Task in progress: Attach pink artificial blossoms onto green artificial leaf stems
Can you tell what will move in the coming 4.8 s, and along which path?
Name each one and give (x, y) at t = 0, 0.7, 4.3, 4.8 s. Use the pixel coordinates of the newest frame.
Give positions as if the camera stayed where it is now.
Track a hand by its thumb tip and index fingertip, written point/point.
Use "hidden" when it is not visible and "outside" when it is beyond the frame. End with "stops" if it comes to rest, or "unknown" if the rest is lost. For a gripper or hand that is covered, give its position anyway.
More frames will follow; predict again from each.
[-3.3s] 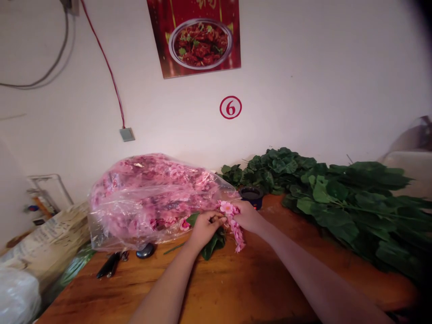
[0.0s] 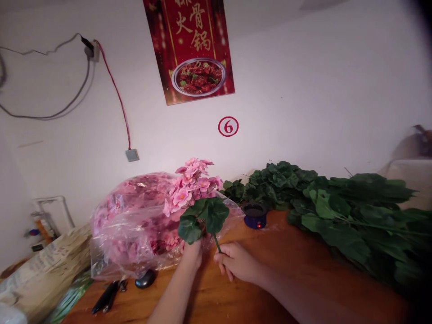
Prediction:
green leaf stem: hidden outside (242, 291) (242, 291)
pink blossom cluster: hidden hidden (195, 236) (220, 240)
right hand: (218, 256)/(220, 266) (373, 200)/(351, 196) (250, 246)/(254, 255) (227, 238)/(225, 229)

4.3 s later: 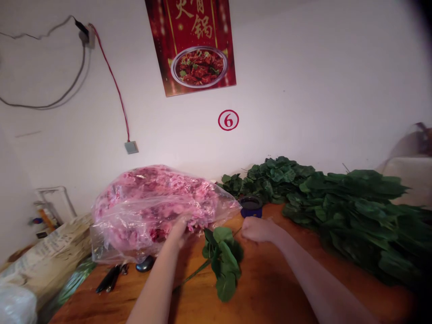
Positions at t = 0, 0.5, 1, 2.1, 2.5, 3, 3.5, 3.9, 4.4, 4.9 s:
pink blossom cluster: (192, 225) (216, 229) (233, 207) (223, 228) (221, 235) (225, 232) (220, 228) (221, 232) (220, 233) (218, 233)
left hand: (197, 219)/(196, 218) (217, 229)/(217, 224) (213, 219)/(219, 214) (233, 234)/(234, 220) (233, 239)/(233, 228) (234, 242)/(232, 233) (230, 235)/(230, 236) (233, 235)/(233, 237) (225, 234)/(227, 239) (223, 237)/(223, 240)
right hand: (244, 235)/(248, 243) (222, 227)/(221, 220) (239, 208)/(239, 198) (233, 227)/(223, 210) (230, 235)/(220, 222) (234, 233)/(222, 212) (231, 230)/(223, 212) (226, 228)/(224, 227) (224, 231)/(216, 223) (219, 240)/(220, 243)

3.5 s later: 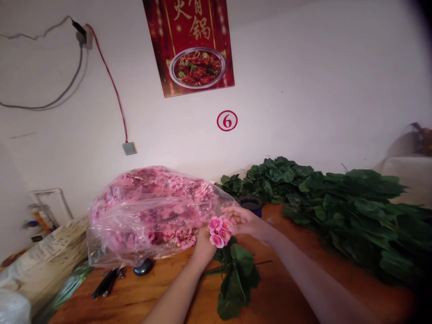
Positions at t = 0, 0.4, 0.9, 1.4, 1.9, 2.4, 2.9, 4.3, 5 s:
green leaf stem: (235, 274) (235, 274) (235, 274) (235, 274) (235, 274) (234, 283) (228, 280) (225, 268) (224, 257)
pink blossom cluster: (220, 230) (221, 233) (220, 235) (217, 235) (244, 203) (259, 198) (256, 200) (259, 200) (235, 221)
left hand: (230, 237)/(230, 238) (233, 237)/(233, 239) (225, 236)/(226, 241) (223, 239)/(223, 242) (227, 232)/(225, 225) (251, 277)/(251, 267) (242, 263)/(244, 265) (234, 252)/(233, 254) (222, 244)/(223, 246)
right hand: (231, 232)/(223, 214) (226, 229)/(224, 229) (223, 233)/(215, 224) (219, 242)/(219, 245) (246, 204)/(245, 207) (262, 197)/(260, 201) (258, 199)/(255, 203) (261, 200)/(260, 199) (236, 220)/(236, 222)

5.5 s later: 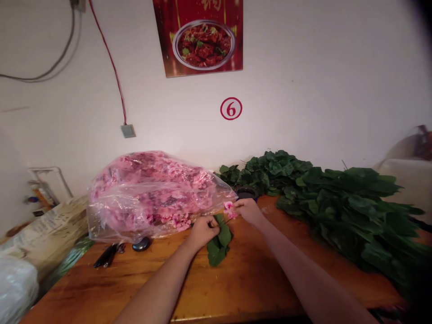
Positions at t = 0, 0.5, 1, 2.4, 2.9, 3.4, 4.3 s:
green leaf stem: (217, 240) (218, 241) (217, 238) (211, 228) (205, 219) (214, 215) (205, 232)
pink blossom cluster: (230, 210) (230, 211) (228, 211) (226, 200) hidden hidden (227, 219)
left hand: (216, 229)/(217, 230) (215, 229)/(218, 231) (214, 226)/(217, 228) (213, 218)/(212, 219) (206, 202)/(209, 206) (208, 205)/(212, 207) (218, 214)/(222, 207)
right hand: (231, 208)/(232, 211) (230, 211)/(231, 212) (225, 219)/(225, 205) (230, 197)/(230, 190) (217, 225)/(210, 219) (220, 213)/(221, 213) (223, 212)/(219, 216)

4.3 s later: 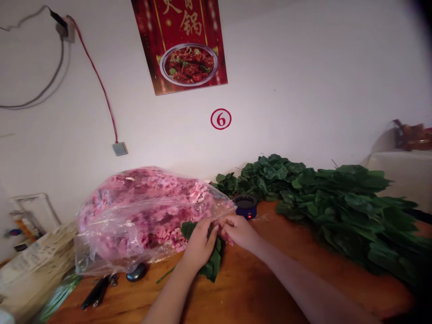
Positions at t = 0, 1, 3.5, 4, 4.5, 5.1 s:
green leaf stem: (206, 252) (206, 265) hidden (207, 269) (206, 263) (206, 262)
pink blossom cluster: (227, 234) (227, 237) hidden (228, 248) (225, 240) hidden
pink blossom cluster: hidden hidden hidden (221, 212) (215, 223) (215, 226)
left hand: (218, 229)/(221, 222) (216, 257)/(222, 238) unknown
right hand: (223, 226)/(219, 231) (227, 240)/(227, 243) unknown

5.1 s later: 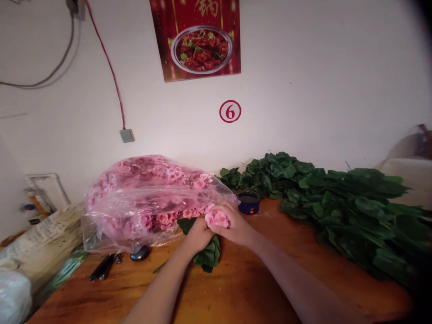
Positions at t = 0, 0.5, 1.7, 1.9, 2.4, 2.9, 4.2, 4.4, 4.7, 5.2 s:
pink blossom cluster: (217, 217) (212, 220) (224, 209) (252, 191) (252, 193) (250, 193) (234, 202) stops
right hand: (215, 228)/(213, 209) (216, 222)/(211, 213) (231, 205)/(227, 208) (256, 189)/(254, 188) (258, 192)/(254, 192) (256, 192)/(252, 192) (237, 202)/(235, 198) stops

